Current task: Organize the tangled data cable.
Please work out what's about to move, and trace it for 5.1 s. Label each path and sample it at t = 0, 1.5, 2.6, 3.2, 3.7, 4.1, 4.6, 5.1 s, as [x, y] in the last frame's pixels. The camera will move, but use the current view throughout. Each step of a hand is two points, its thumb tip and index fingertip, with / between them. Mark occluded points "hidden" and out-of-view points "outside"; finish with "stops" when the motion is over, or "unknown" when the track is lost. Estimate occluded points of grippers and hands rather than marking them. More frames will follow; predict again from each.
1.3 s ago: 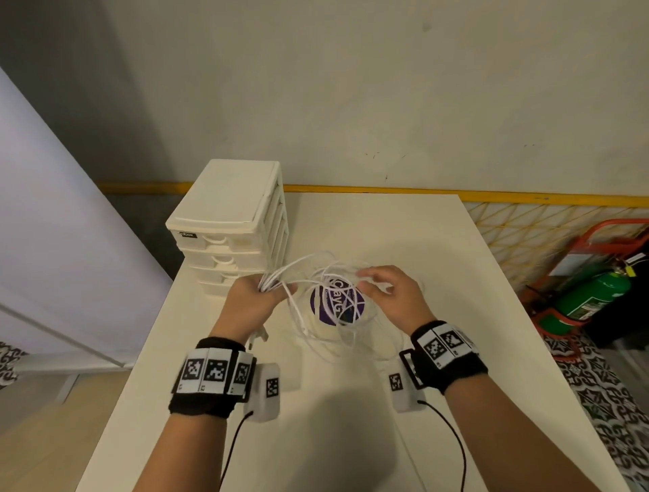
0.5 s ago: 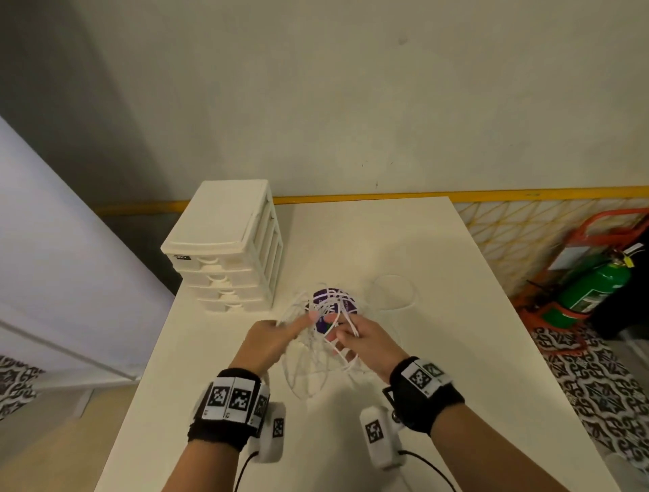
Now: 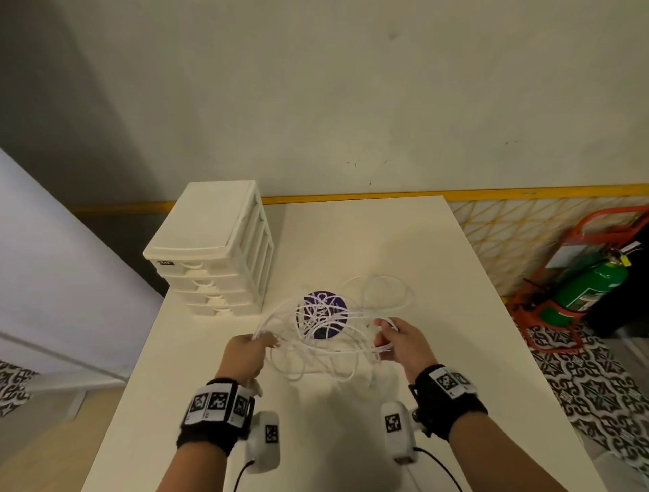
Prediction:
tangled white data cable: [324, 333] [315, 329] [315, 330] [321, 331] [319, 319] [330, 307] [333, 310] [320, 322]
left hand: [274, 342]/[268, 353] [298, 333]/[290, 342] [299, 343]/[289, 352] [302, 303]/[290, 334] [292, 290]/[278, 299] [288, 299]/[269, 316] [265, 290]/[268, 313] [263, 299]/[263, 316]
right hand: [383, 324]/[373, 326] [319, 303]/[316, 301] [313, 286]/[313, 296] [342, 286]/[340, 271] [325, 344]/[338, 306] [394, 277]/[400, 277] [405, 286]/[404, 266] [320, 343]/[314, 315]

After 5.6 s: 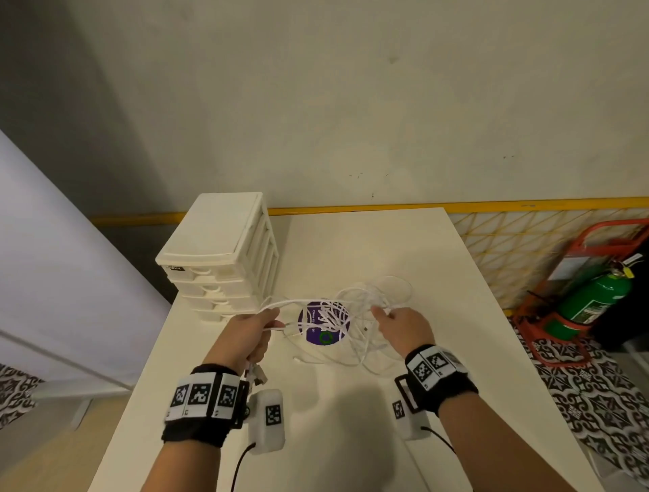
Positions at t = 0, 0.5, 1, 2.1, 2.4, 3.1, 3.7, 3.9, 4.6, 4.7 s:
tangled white data cable: [337, 322] [331, 322] [322, 321] [326, 323] [323, 331] [319, 311] [323, 316] [319, 306] [328, 318] [324, 320]
left hand: [275, 309]/[281, 327] [326, 337]/[317, 335] [265, 300]/[258, 315] [323, 325]/[312, 316] [320, 327]/[312, 319] [242, 291]/[229, 310] [325, 292]/[308, 303] [277, 251]/[263, 268] [299, 268]/[285, 284] [308, 268]/[294, 284]
right hand: [373, 306]/[384, 333] [321, 335]/[325, 344] [342, 358]/[362, 364] [373, 243]/[306, 274] [371, 257]/[308, 300] [410, 280]/[409, 280] [313, 348]/[324, 285] [366, 335]/[367, 328] [359, 293]/[364, 281] [323, 320]/[336, 314]

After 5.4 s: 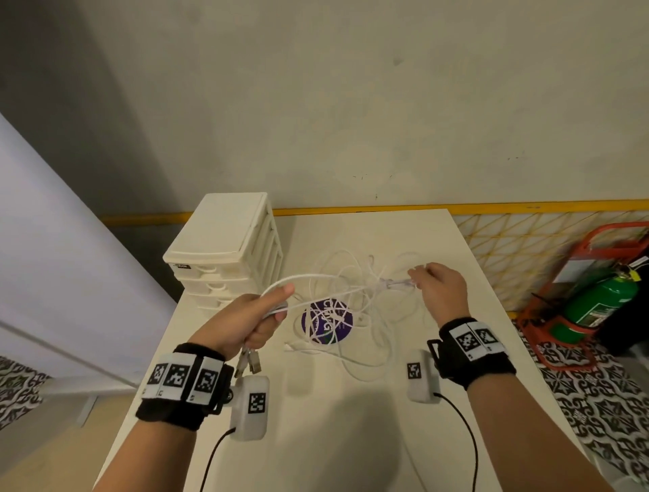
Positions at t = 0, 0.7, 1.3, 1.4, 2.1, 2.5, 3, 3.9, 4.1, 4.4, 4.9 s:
tangled white data cable: [335, 309] [329, 320] [327, 324] [329, 322] [318, 311] [314, 295] [308, 312] [329, 317] stops
left hand: [295, 284]/[278, 317] [325, 279]/[311, 321] [312, 295]/[287, 337] [307, 298]/[286, 345] [271, 242]/[283, 276] [258, 223]/[272, 258] [216, 211]/[237, 218] [320, 291]/[307, 310] [317, 290]/[315, 309] [322, 301]/[325, 319] [327, 294]/[305, 315]
right hand: [415, 271]/[417, 285] [314, 331]/[309, 280] [321, 320]/[323, 320] [337, 313]/[337, 308] [330, 294]/[347, 305] [335, 317]/[341, 316] [316, 334]/[322, 340] [339, 303]/[343, 288] [339, 287]/[352, 284] [326, 297]/[332, 287] [325, 295]/[322, 296]

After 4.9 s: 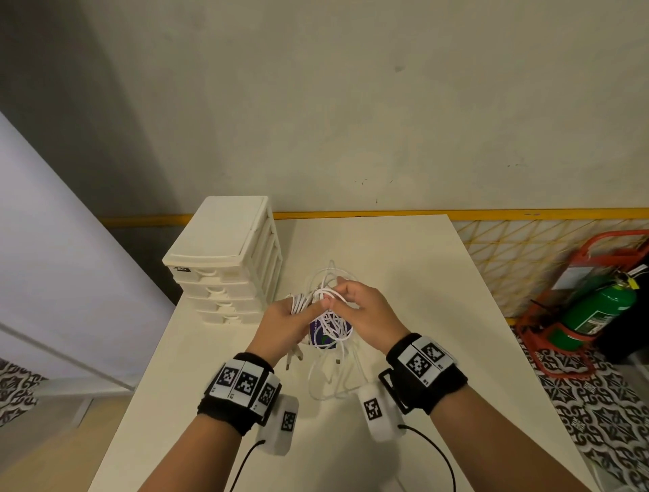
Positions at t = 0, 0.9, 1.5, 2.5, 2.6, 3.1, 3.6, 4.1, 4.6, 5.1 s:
left hand: [327, 300]/[305, 321] [314, 294]/[312, 313] [307, 305]/[300, 317] [296, 318]/[282, 330] [298, 322]/[287, 326] [309, 311]/[314, 313] [294, 299]/[299, 293] [303, 300]/[313, 295] [333, 310]/[313, 326] [323, 303]/[309, 319]
right hand: [325, 300]/[322, 302] [343, 294]/[338, 292] [362, 282]/[353, 293] [371, 274]/[365, 270] [381, 278]/[374, 271] [323, 311]/[322, 292] [349, 288]/[340, 281] [326, 318]/[331, 312] [329, 293]/[329, 298] [340, 302]/[341, 304]

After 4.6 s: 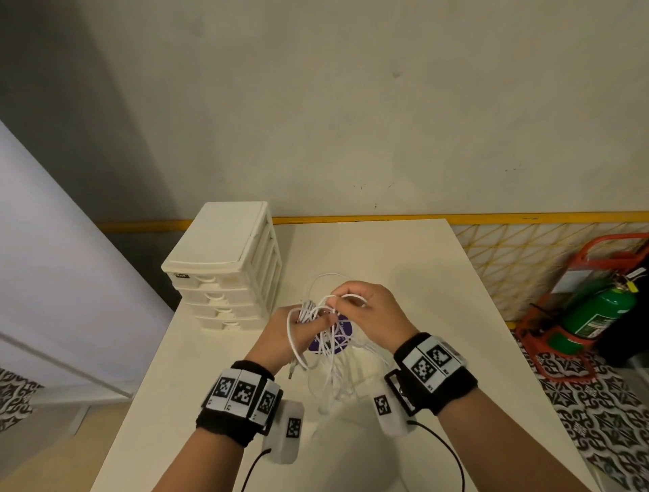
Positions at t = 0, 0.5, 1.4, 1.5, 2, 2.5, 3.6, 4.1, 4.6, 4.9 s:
tangled white data cable: [324, 333] [326, 337] [290, 317] [279, 317] [274, 315] [301, 325] [314, 329] [315, 329] [320, 321] [323, 314]
left hand: [333, 316]/[313, 333] [324, 309]/[309, 326] [244, 290]/[243, 305] [232, 291]/[230, 304] [238, 288]/[236, 304] [285, 299]/[272, 317] [316, 310]/[298, 313] [308, 290]/[294, 319] [330, 274]/[311, 291] [344, 287]/[332, 283]
right hand: [330, 300]/[329, 304] [340, 308]/[341, 310] [391, 301]/[377, 297] [408, 310]/[393, 308] [432, 335]/[424, 321] [328, 315]/[319, 320] [339, 312]/[333, 312] [324, 309]/[335, 270] [331, 296]/[329, 257] [343, 289]/[340, 273]

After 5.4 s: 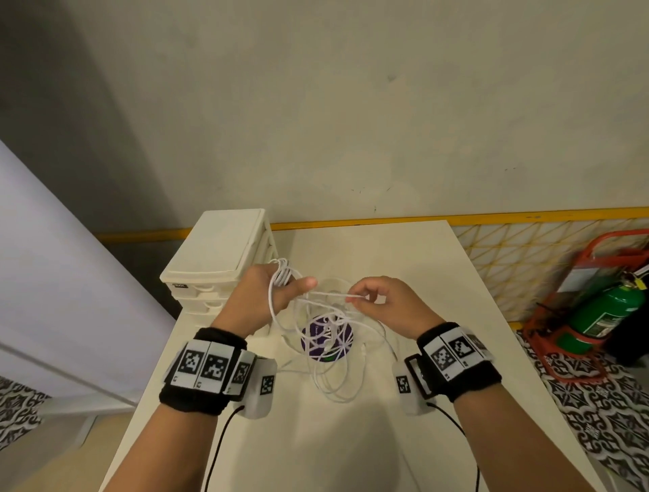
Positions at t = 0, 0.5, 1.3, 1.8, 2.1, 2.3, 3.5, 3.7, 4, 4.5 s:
tangled white data cable: [319, 323] [326, 315] [313, 316] [306, 314] [312, 329] [313, 333] [315, 337] [320, 347] [315, 347] [302, 340]
left hand: [316, 278]/[289, 297] [317, 306]/[279, 312] [284, 294]/[274, 303] [286, 305]/[286, 301] [310, 321]/[310, 309] [309, 331]/[309, 324] [291, 364]/[282, 353] [303, 390]/[301, 378] [303, 374]/[295, 361] [321, 340]/[316, 330]
right hand: [349, 302]/[346, 302] [380, 273]/[376, 266] [362, 300]/[343, 304] [385, 290]/[379, 287] [337, 310]/[332, 289] [337, 303]/[336, 307] [339, 321]/[337, 326] [336, 290]/[336, 297] [343, 288]/[350, 303] [292, 297]/[284, 276]

